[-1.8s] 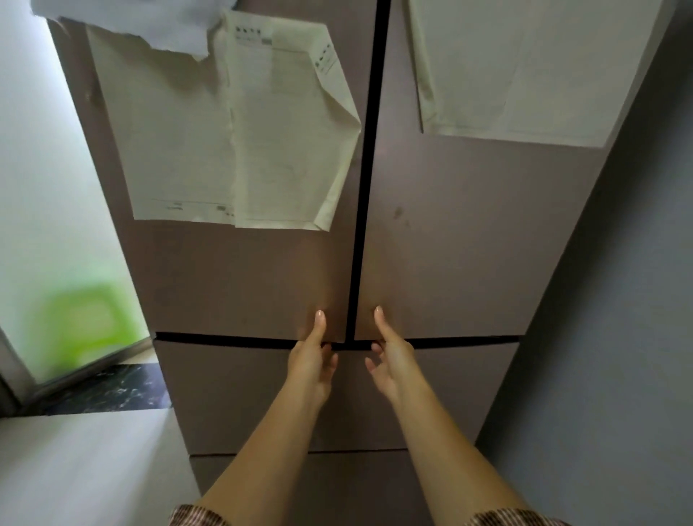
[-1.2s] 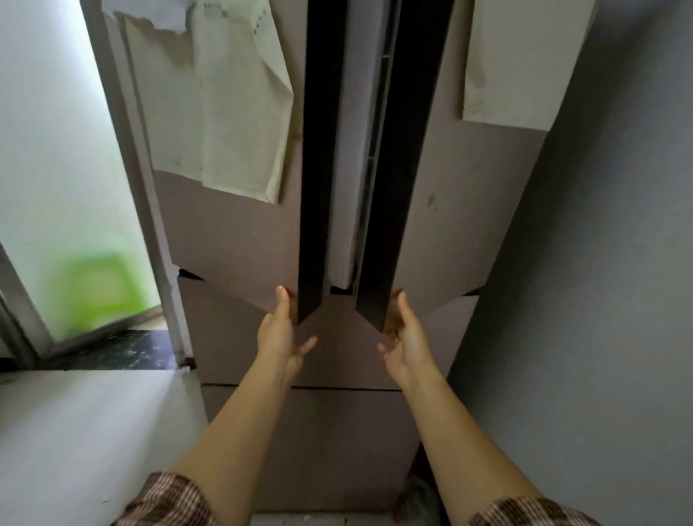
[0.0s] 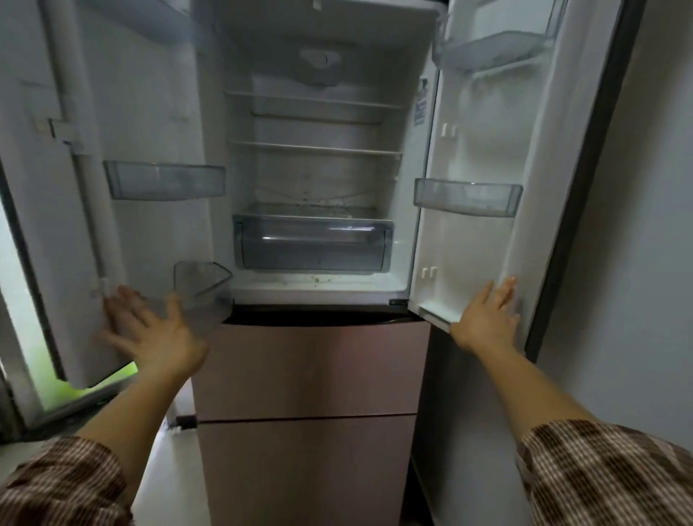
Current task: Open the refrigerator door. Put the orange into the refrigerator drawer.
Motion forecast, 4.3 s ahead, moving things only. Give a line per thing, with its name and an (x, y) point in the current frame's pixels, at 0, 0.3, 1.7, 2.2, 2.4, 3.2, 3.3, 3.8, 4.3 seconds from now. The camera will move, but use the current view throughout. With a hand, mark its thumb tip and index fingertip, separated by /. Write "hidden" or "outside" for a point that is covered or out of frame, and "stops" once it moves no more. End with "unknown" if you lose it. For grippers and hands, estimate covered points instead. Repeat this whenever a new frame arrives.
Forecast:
left-hinged refrigerator door: (114, 179) (81, 163) hidden hidden hidden hidden hidden hidden hidden
left hand: (197, 345)/(170, 299) (199, 328)/(153, 292) unknown
right hand: (448, 322)/(497, 282) (434, 309)/(471, 278) unknown

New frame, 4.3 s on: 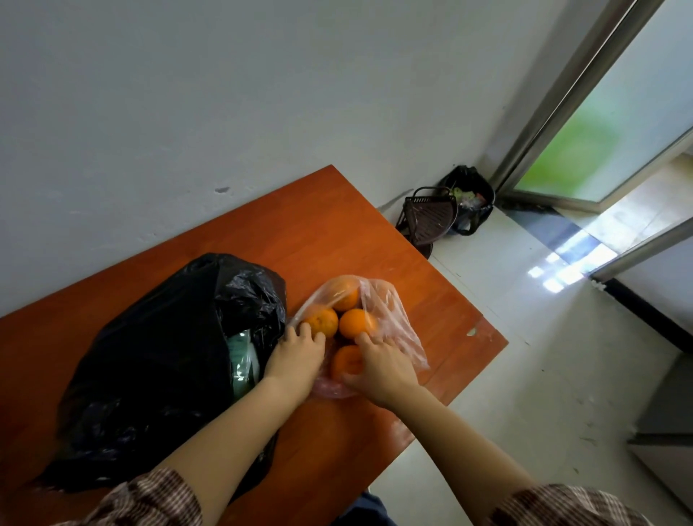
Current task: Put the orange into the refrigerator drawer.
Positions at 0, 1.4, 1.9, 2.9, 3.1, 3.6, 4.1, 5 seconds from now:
orange: (309, 354) outside hidden hidden hidden hidden hidden outside
orange: (349, 363) outside hidden hidden hidden hidden hidden outside
left hand: (300, 351)/(311, 334) outside unknown
right hand: (341, 369)/(354, 340) outside unknown

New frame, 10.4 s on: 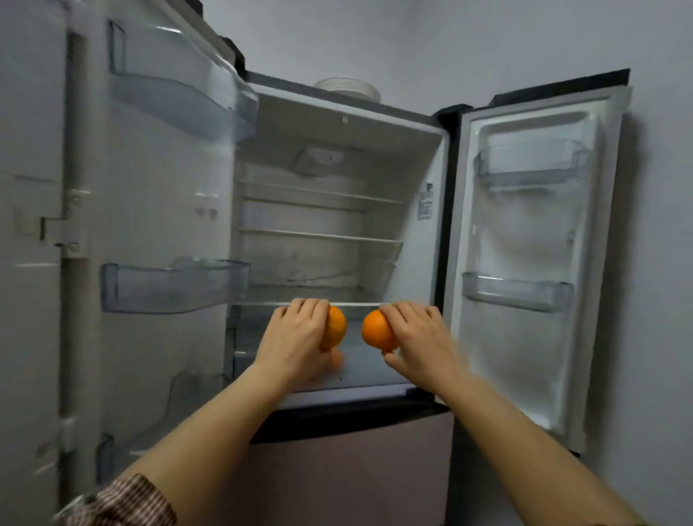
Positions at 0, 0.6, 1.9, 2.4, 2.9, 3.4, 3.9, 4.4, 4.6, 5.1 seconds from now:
orange: (329, 326) (351, 300) (367, 366) stops
orange: (380, 329) (372, 296) (387, 356) stops
left hand: (328, 364)/(320, 322) (359, 306)/(348, 293) (324, 292)/(319, 289) (195, 394)/(186, 373) unknown
right hand: (392, 368)/(385, 321) (372, 305)/(378, 291) (340, 303)/(338, 295) (245, 383)/(245, 355) unknown

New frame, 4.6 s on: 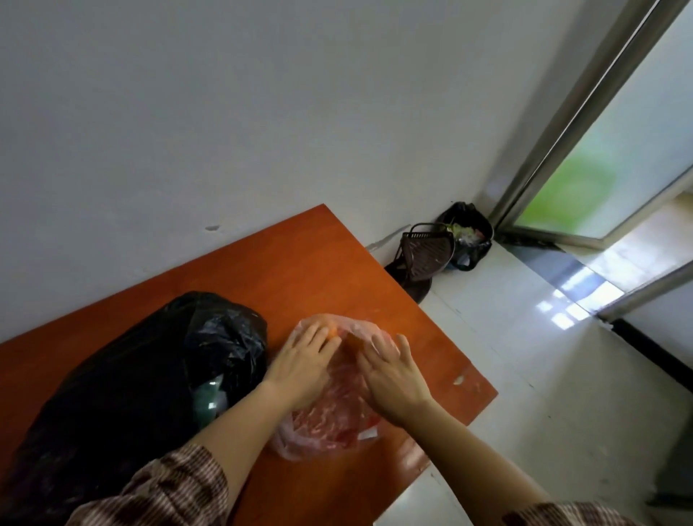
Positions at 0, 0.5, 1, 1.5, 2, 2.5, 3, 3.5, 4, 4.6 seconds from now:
orange: (323, 331) (325, 335) (324, 338) (323, 342) (327, 314) (559, 311) hidden hidden hidden hidden
orange: (374, 347) (367, 309) (366, 318) (369, 333) (379, 345) outside hidden hidden hidden hidden
left hand: (329, 360)/(340, 327) (324, 350)/(330, 307) (324, 352)/(325, 308) (330, 356)/(323, 311) (344, 327)/(316, 280) (572, 337)/(544, 253) unknown
right hand: (368, 407)/(366, 372) (362, 321)/(372, 314) (368, 328)/(374, 312) (356, 352)/(382, 324) (359, 356)/(383, 316) (665, 400)/outside unknown

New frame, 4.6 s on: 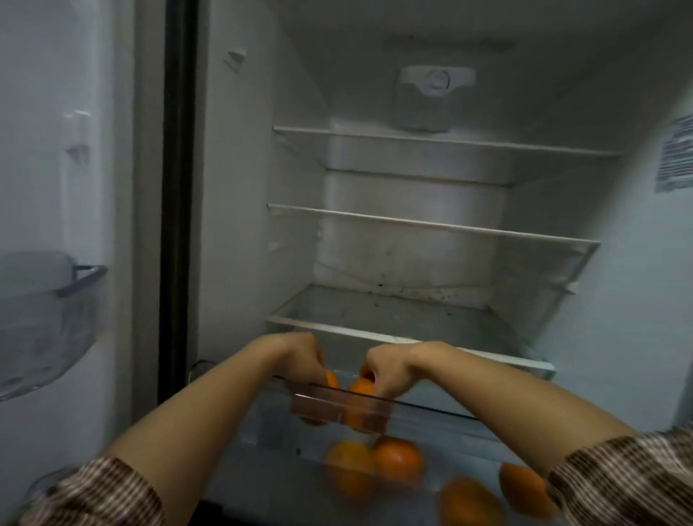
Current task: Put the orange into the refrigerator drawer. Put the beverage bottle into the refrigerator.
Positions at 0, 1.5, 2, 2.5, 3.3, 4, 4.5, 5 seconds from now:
clear refrigerator drawer: (390, 461) (383, 438) (395, 388) (408, 405) hidden hidden hidden hidden
left hand: (336, 392)/(316, 392) (399, 404)/(393, 372) (402, 370)/(400, 330) (364, 402)/(362, 351) unknown
right hand: (360, 402)/(376, 393) (441, 404)/(431, 373) (433, 366)/(433, 333) (407, 375)/(417, 335) unknown

